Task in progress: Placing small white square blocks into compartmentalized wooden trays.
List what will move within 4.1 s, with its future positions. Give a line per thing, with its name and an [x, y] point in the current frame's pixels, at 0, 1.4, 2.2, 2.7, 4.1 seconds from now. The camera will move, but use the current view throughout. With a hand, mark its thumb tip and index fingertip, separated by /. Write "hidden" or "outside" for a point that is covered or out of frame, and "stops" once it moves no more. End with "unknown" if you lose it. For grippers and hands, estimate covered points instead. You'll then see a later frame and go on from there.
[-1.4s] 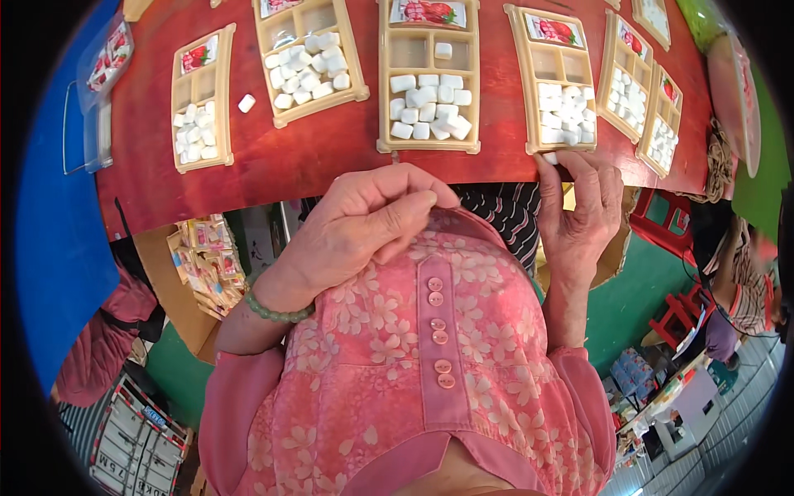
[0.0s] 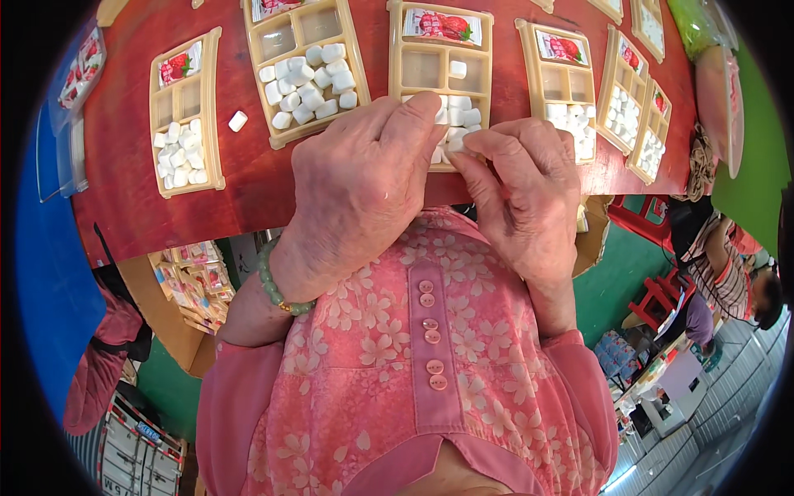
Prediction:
small white block: hidden hidden hidden [385, 178] [354, 175]
left hand: [432, 130]/[437, 100] [431, 128]/[427, 113] [423, 136]/[414, 128] [450, 172]/[441, 169] [327, 114]/[395, 105]
right hand: [466, 158]/[474, 144] [483, 158]/[489, 151] [463, 155]/[471, 157] [451, 196]/[462, 167] [487, 121]/[486, 108]

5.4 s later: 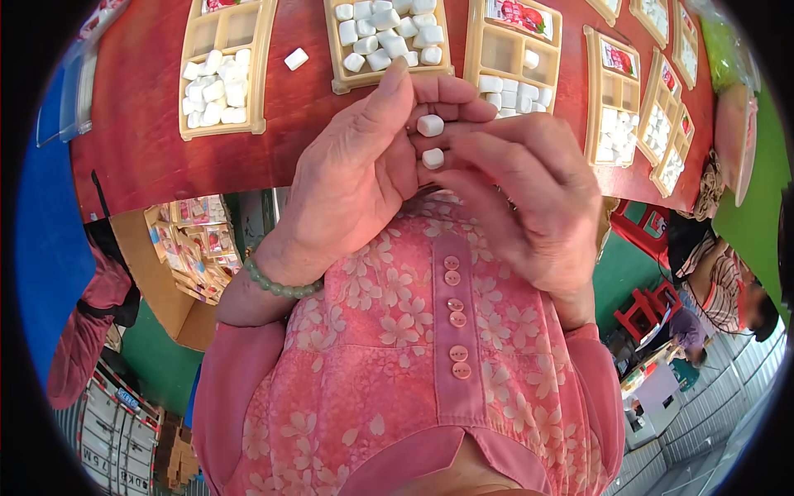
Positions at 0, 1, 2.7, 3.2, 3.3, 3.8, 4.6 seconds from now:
small white block: [433, 157] hidden hidden hidden hidden [364, 135] hidden
small white block: [431, 125] [478, 99] hidden hidden hidden hidden hidden
left hand: [367, 62]/[470, 89] [448, 158]/[463, 123] [448, 146]/[474, 129] [448, 150]/[473, 132] [449, 147]/[475, 130] [410, 133]/[424, 111] [375, 37]/[384, 5]
right hand: [463, 165]/[467, 138] [488, 109]/[487, 94] [483, 136]/[481, 95] [450, 177]/[477, 84] [439, 192]/[470, 81] [439, 192]/[468, 75] [444, 49]/[439, 28]

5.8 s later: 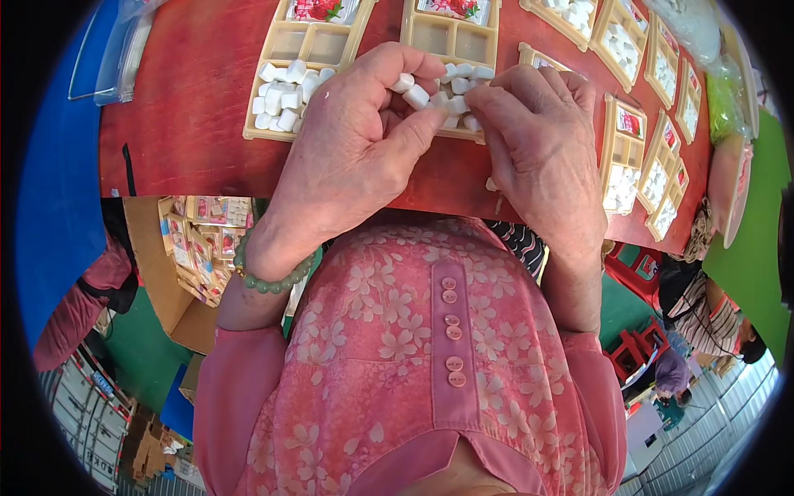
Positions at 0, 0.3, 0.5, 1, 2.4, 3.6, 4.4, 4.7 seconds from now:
small white block: [417, 97] [438, 83] hidden hidden [412, 85] hidden hidden hidden
small white block: hidden hidden hidden hidden [488, 38] [488, 24] [503, 116] [500, 108]
left hand: [429, 105]/[438, 79] [432, 78]/[454, 61] [432, 73]/[453, 56] [424, 79]/[438, 61] [401, 90]/[422, 78] [418, 155]/[468, 107] [408, 131]/[425, 87] [386, 112]/[394, 85]
right hand: [488, 117]/[479, 98] [489, 113]/[484, 94] [474, 118]/[468, 95] [468, 99]/[472, 89] [518, 52]/[512, 38] [500, 43]/[509, 39] [509, 125]/[518, 113] [504, 118]/[510, 105]

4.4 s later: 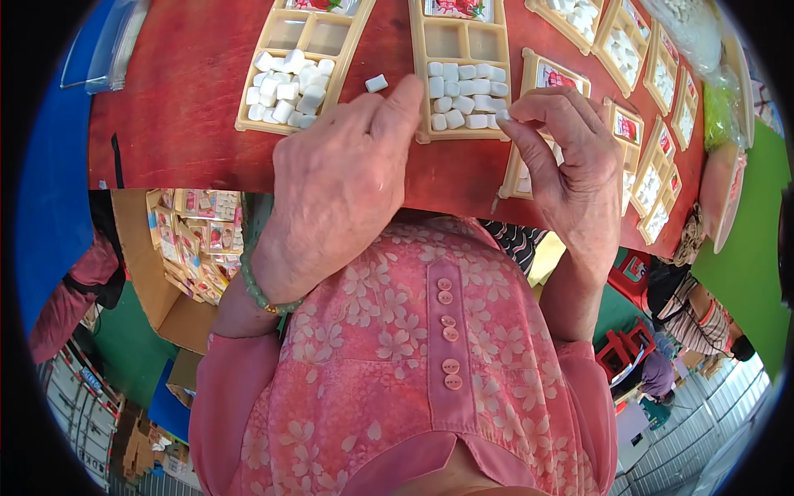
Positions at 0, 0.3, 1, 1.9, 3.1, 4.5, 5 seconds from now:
left hand: [404, 127]/[425, 83] [382, 107]/[392, 80] [379, 93]/[373, 90] [412, 118]/[417, 98] [416, 143]/[441, 105] [447, 171]/[451, 136] [432, 148]/[440, 133]
right hand: [508, 125]/[518, 113] [504, 118]/[511, 105] [449, 104]/[449, 93] [451, 100]/[455, 88] [445, 128]/[451, 51] [481, 141]/[484, 127] [471, 127]/[471, 119]

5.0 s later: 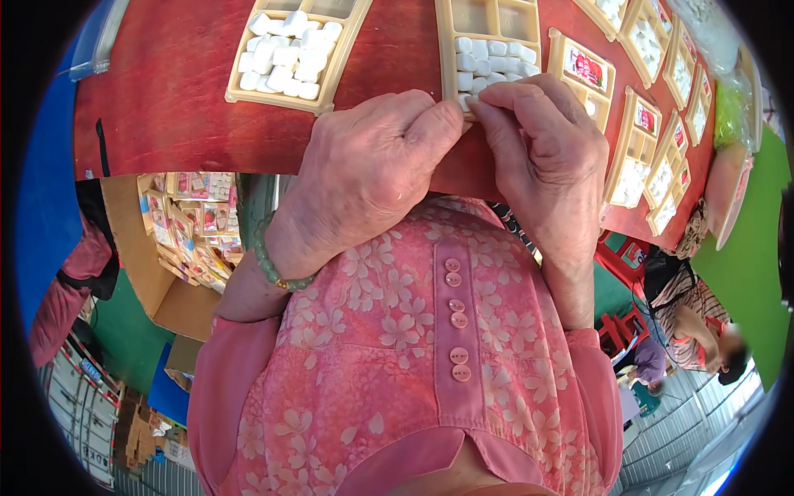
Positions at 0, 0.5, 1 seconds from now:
left hand: [448, 126]/[459, 110] [447, 119]/[439, 108] [439, 110]/[444, 117]
right hand: [491, 106]/[492, 97] [420, 190]/[472, 51] [444, 164]/[471, 71]

